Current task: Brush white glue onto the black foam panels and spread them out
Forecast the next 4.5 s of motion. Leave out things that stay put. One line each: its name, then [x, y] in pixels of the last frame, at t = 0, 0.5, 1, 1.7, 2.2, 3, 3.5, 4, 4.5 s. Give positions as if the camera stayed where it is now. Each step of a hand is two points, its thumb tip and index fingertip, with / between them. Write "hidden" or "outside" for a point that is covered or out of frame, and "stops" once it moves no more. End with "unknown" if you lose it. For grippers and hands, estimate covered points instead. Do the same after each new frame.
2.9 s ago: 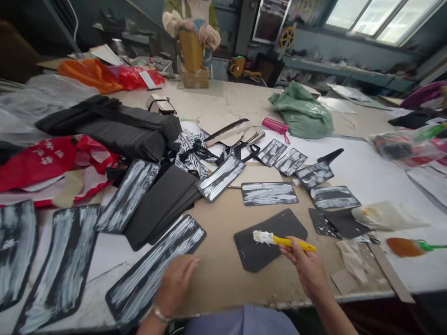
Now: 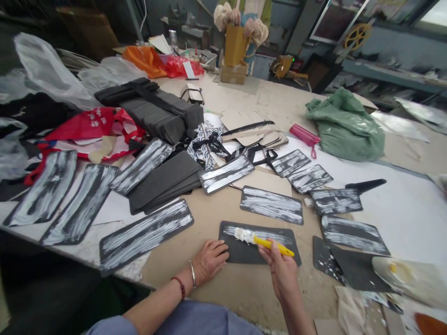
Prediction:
yellow-handled glue brush: [264, 243] [284, 244] [320, 250] [318, 277] [243, 280] [323, 286] [246, 255] [240, 250] [297, 264]
left hand: [225, 261]/[228, 256] [224, 260]/[229, 256] [226, 259]/[231, 256] [225, 260]/[230, 257] [215, 249]/[228, 247] [212, 254]/[226, 256] [216, 257]/[226, 256] [218, 263]/[224, 256] [221, 260]/[224, 256]
right hand: [272, 242]/[268, 241] [292, 243]/[288, 243] [326, 248]/[321, 248] [319, 283]/[316, 276] [245, 287]/[241, 276] [329, 288]/[323, 285] [253, 256]/[250, 253] [249, 251]/[247, 248] [296, 269]/[292, 261]

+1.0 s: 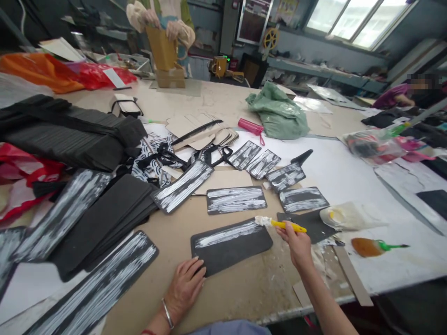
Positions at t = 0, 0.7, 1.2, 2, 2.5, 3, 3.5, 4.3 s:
yellow-handled glue brush: [281, 225] [282, 252] [217, 292] [289, 256] [217, 264] [212, 260] [264, 248] [224, 259]
left hand: [200, 277]/[206, 270] [200, 277]/[206, 271] [188, 271]/[202, 262] [187, 277]/[202, 272] [190, 279]/[201, 272] [195, 285]/[200, 273] [197, 279]/[200, 273] [198, 280]/[201, 274]
right hand: [283, 222]/[282, 223] [283, 257]/[281, 251] [220, 300]/[214, 289] [292, 256]/[290, 255] [222, 262]/[222, 258] [219, 258]/[219, 254] [263, 254]/[260, 247] [227, 267]/[217, 259]

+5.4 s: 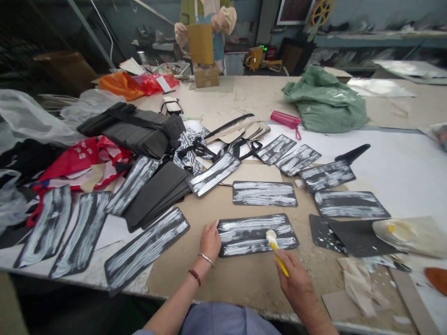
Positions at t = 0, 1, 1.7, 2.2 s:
yellow-handled glue brush: [277, 253] [274, 254] [245, 243] [298, 249]
black foam panel: [257, 234] [255, 235] [254, 237] [247, 240]
left hand: [214, 231]/[218, 221] [213, 232]/[219, 231] [217, 242]/[220, 244] [214, 241]/[216, 244]
right hand: [277, 262]/[272, 250] [273, 263]/[269, 251] [249, 244]/[246, 240] [299, 254]/[298, 249]

